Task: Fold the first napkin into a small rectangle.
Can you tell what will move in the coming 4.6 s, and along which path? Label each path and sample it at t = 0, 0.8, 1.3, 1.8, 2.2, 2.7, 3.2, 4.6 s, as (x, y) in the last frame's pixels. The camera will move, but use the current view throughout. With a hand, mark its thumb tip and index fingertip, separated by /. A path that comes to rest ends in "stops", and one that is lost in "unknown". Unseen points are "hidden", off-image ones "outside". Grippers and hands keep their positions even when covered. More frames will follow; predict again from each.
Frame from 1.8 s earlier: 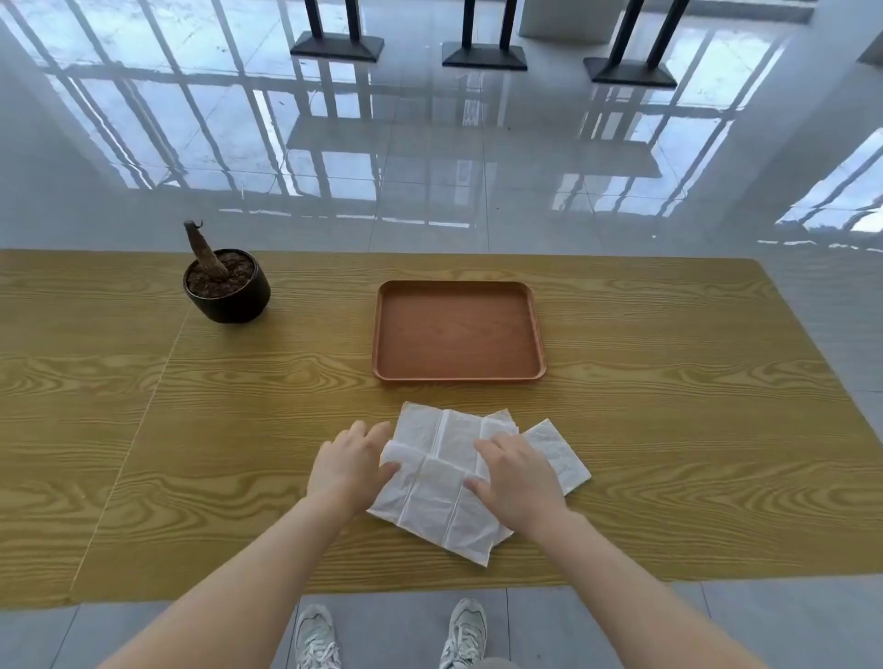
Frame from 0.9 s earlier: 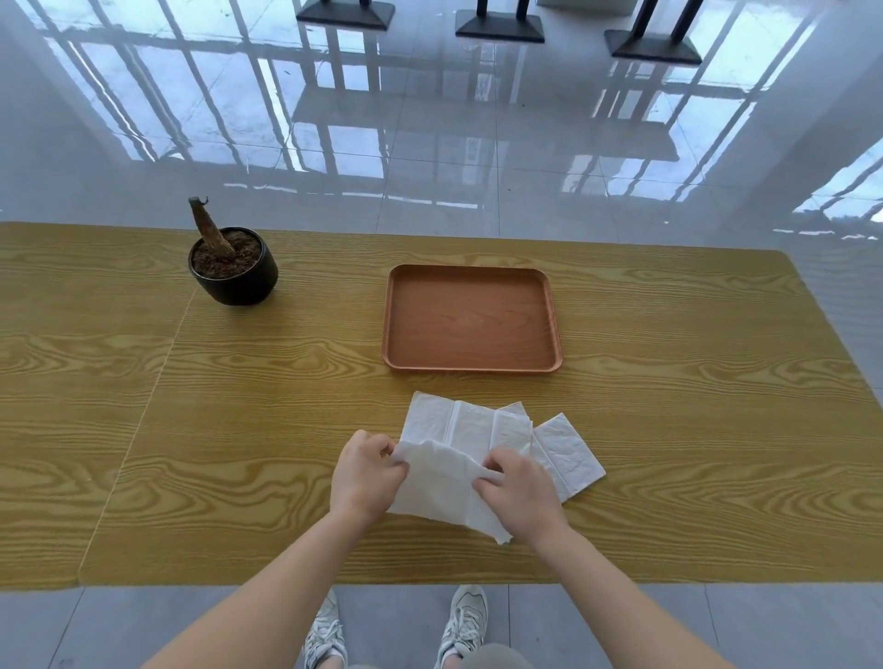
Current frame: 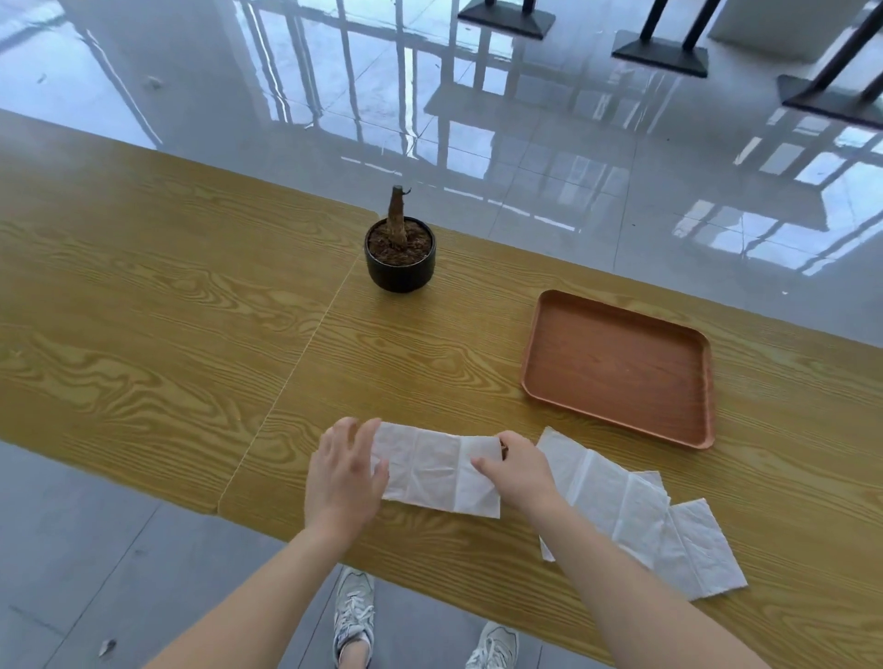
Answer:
white paper napkin: (433, 469) (413, 464) (427, 449) (431, 453) (431, 455) (431, 451) (430, 470) (432, 479)
left hand: (384, 461)/(373, 422) (390, 483)/(379, 436) (393, 484)/(372, 439) (401, 473)/(376, 436) (418, 439)/(397, 408) (415, 423)/(411, 407) (388, 479)/(401, 470) (408, 476)/(410, 456)
right hand: (477, 457)/(491, 463) (447, 452)/(446, 453) (453, 467)/(461, 461) (459, 475)/(464, 479) (463, 421)/(468, 418) (464, 424)/(466, 420) (465, 473)/(457, 472) (462, 497)/(467, 486)

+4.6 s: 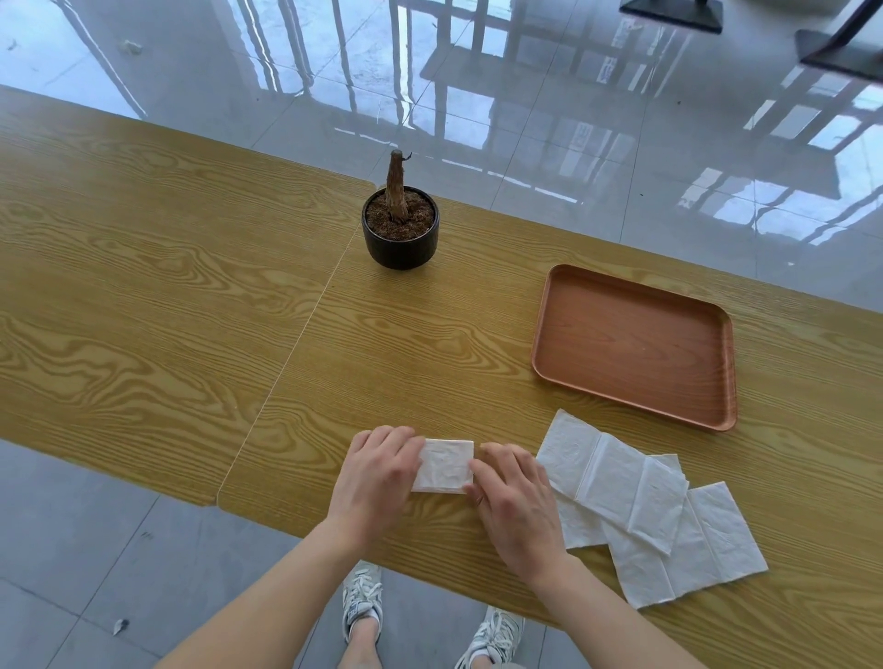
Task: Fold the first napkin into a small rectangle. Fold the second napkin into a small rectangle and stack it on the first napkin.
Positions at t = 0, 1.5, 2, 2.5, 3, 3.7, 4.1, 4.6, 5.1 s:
white paper napkin: (440, 466) (445, 413) (445, 392) stops
white paper napkin: (611, 479) (611, 479) (611, 479) (611, 479) (611, 479) (618, 480) (609, 465) (505, 474) (478, 498)
left hand: (415, 463)/(416, 442) (420, 431)/(423, 424) (427, 421)/(427, 406) (426, 430)/(423, 431) (511, 476)/(512, 467) (502, 477)/(515, 489) (529, 465)/(526, 468) (432, 490)/(429, 497) (412, 519)/(408, 510)
right hand: (472, 485)/(477, 473) (456, 439)/(455, 453) (456, 412)/(461, 426) (455, 424)/(465, 426) (603, 501)/(604, 506) (663, 546)/(666, 552) (660, 520)/(658, 524) (569, 501)/(569, 504) (542, 528)/(546, 517)

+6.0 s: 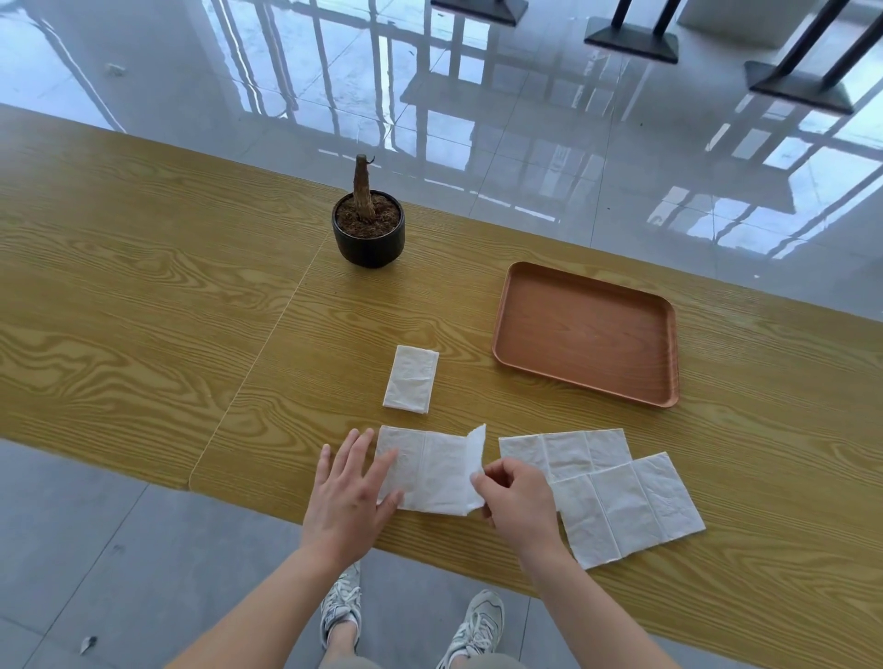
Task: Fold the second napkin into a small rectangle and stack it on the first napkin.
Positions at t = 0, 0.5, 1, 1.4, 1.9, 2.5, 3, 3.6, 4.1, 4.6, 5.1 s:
white paper napkin: (429, 470) (424, 471) (423, 476) (427, 485) (429, 486) (428, 486) (429, 488) (429, 504) (430, 510) stops
left hand: (396, 493)/(388, 456) (393, 489)/(386, 455) (406, 511)/(399, 486) (404, 530)/(408, 504) (398, 538)/(396, 502) (394, 534)/(394, 512) (400, 521)/(396, 500) (395, 483)/(400, 477) (389, 534)/(399, 530) (399, 539)/(410, 515) (425, 558)/(409, 495)
right hand: (474, 476)/(476, 487) (471, 462)/(462, 453) (461, 479)/(465, 475) (460, 503)/(461, 497) (472, 490)/(471, 494) (444, 434)/(448, 433) (450, 445)/(452, 444) (459, 471)/(454, 470) (467, 510)/(460, 513) (471, 518)/(450, 493) (437, 563)/(450, 493)

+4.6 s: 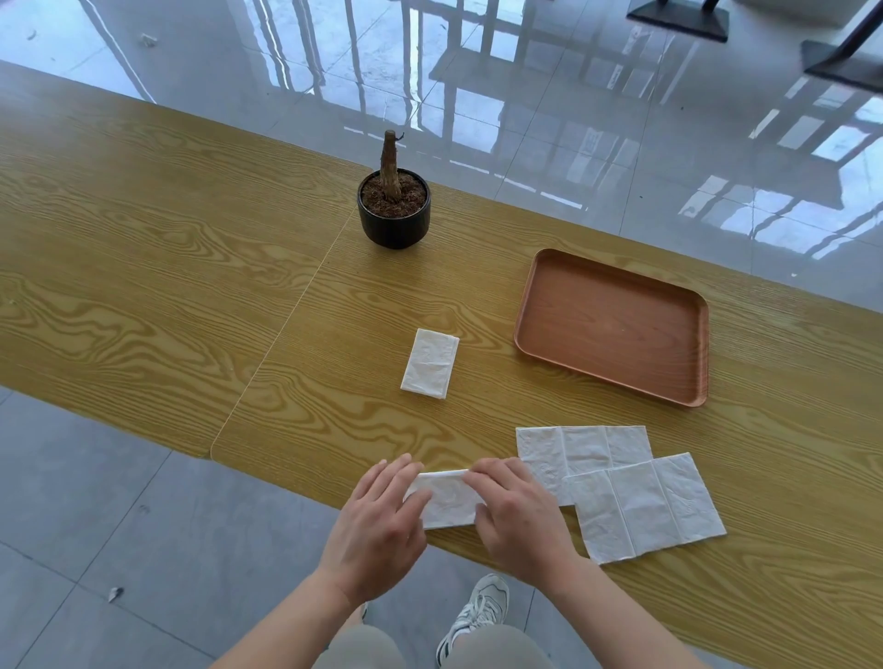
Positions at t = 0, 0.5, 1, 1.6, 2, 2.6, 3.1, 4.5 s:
white paper napkin: (444, 498) (444, 500) (445, 499) (448, 499) (443, 497) (448, 497) (448, 475) (432, 361)
left hand: (412, 521)/(423, 498) (436, 541)/(423, 479) (430, 550)/(416, 481) (418, 516)/(413, 473) (418, 504)/(415, 470) (415, 496)/(417, 481) (430, 487)/(427, 492) (412, 366)/(410, 368)
right hand: (485, 506)/(465, 480) (448, 547)/(464, 479) (459, 558)/(474, 483) (489, 520)/(481, 484) (476, 514)/(485, 509) (499, 518)/(498, 520) (463, 502)/(463, 532) (442, 380)/(442, 387)

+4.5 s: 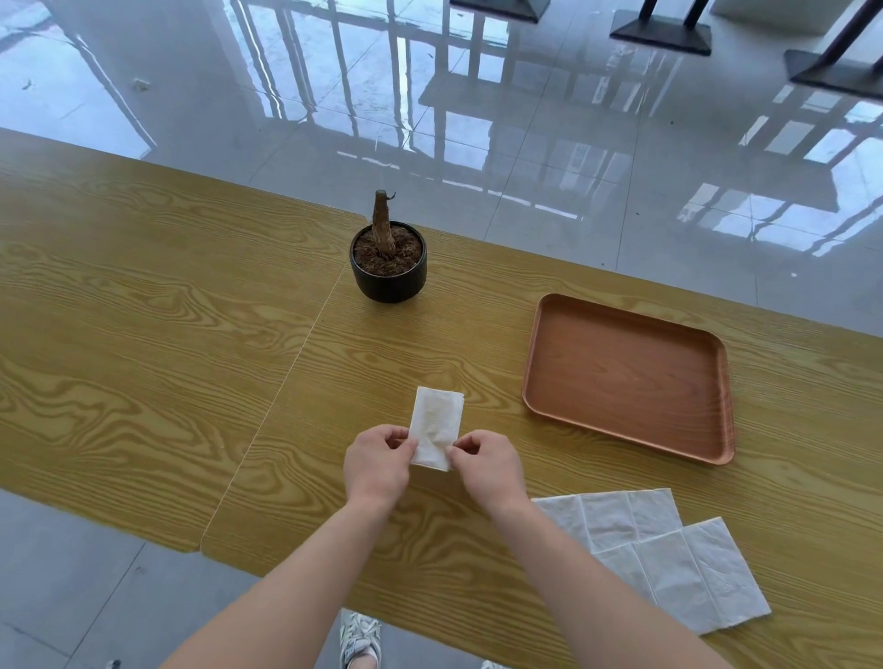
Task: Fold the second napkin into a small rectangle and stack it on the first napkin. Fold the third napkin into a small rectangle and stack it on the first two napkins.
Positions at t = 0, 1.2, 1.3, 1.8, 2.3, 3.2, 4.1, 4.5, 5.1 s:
white paper napkin: (608, 524) (608, 524) (608, 524) (608, 524) (608, 524) (578, 513) (556, 516) (551, 520) (536, 522)
white paper napkin: (684, 581) (684, 581) (684, 581) (684, 581) (684, 581) (705, 594) (734, 603) stops
left hand: (415, 435)/(413, 436) (416, 434)/(410, 429) (411, 435)/(405, 428) (414, 443)/(410, 434) (535, 533)/(533, 521) (529, 578)/(543, 553) (503, 581)/(512, 542) (519, 588)/(523, 550) (522, 590)/(521, 539)
right hand: (448, 448)/(449, 456) (453, 440)/(457, 445) (453, 438)/(459, 443) (471, 447)/(472, 452) (645, 556)/(642, 558) (795, 654)/(794, 619) (615, 500)/(617, 506) (624, 520)/(633, 476) (604, 508)/(598, 496)

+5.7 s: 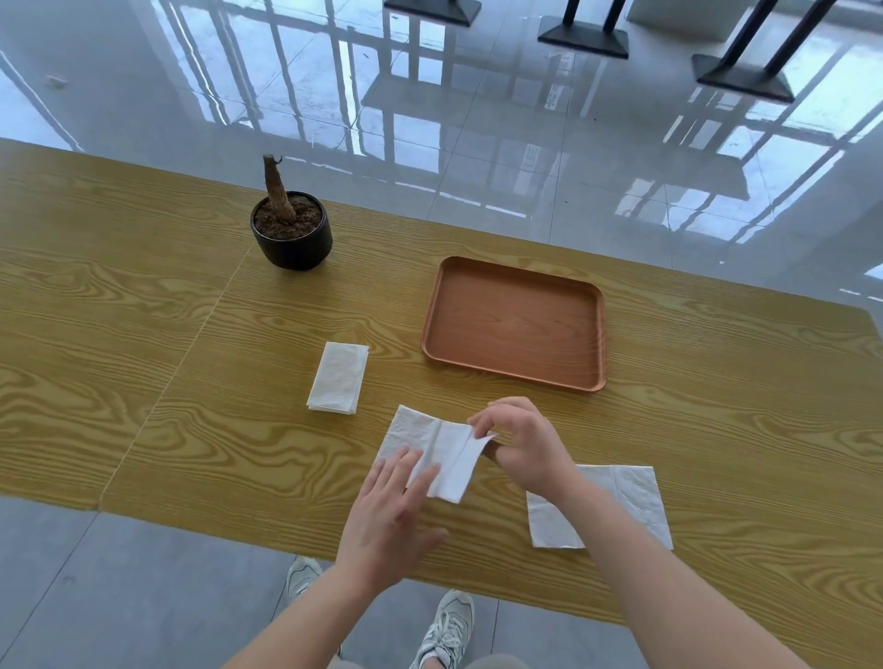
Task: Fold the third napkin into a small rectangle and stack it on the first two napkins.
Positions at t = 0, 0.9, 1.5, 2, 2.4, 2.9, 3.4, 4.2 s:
white paper napkin: (433, 454) (414, 459) (412, 463) (408, 455) (405, 465) (408, 473) (410, 468) (411, 466)
left hand: (439, 536)/(432, 469) (418, 492)/(422, 486) (395, 530)/(386, 490) (423, 513)/(426, 509) (404, 510)/(412, 516) (397, 497)/(386, 475) (418, 553)/(424, 521) (389, 527)/(410, 513)
right hand: (484, 448)/(480, 441) (489, 466)/(493, 463) (494, 492)/(475, 475) (486, 485)/(474, 456) (454, 478)/(457, 477) (450, 473)/(451, 479) (456, 477)/(461, 465) (475, 499)/(458, 469)

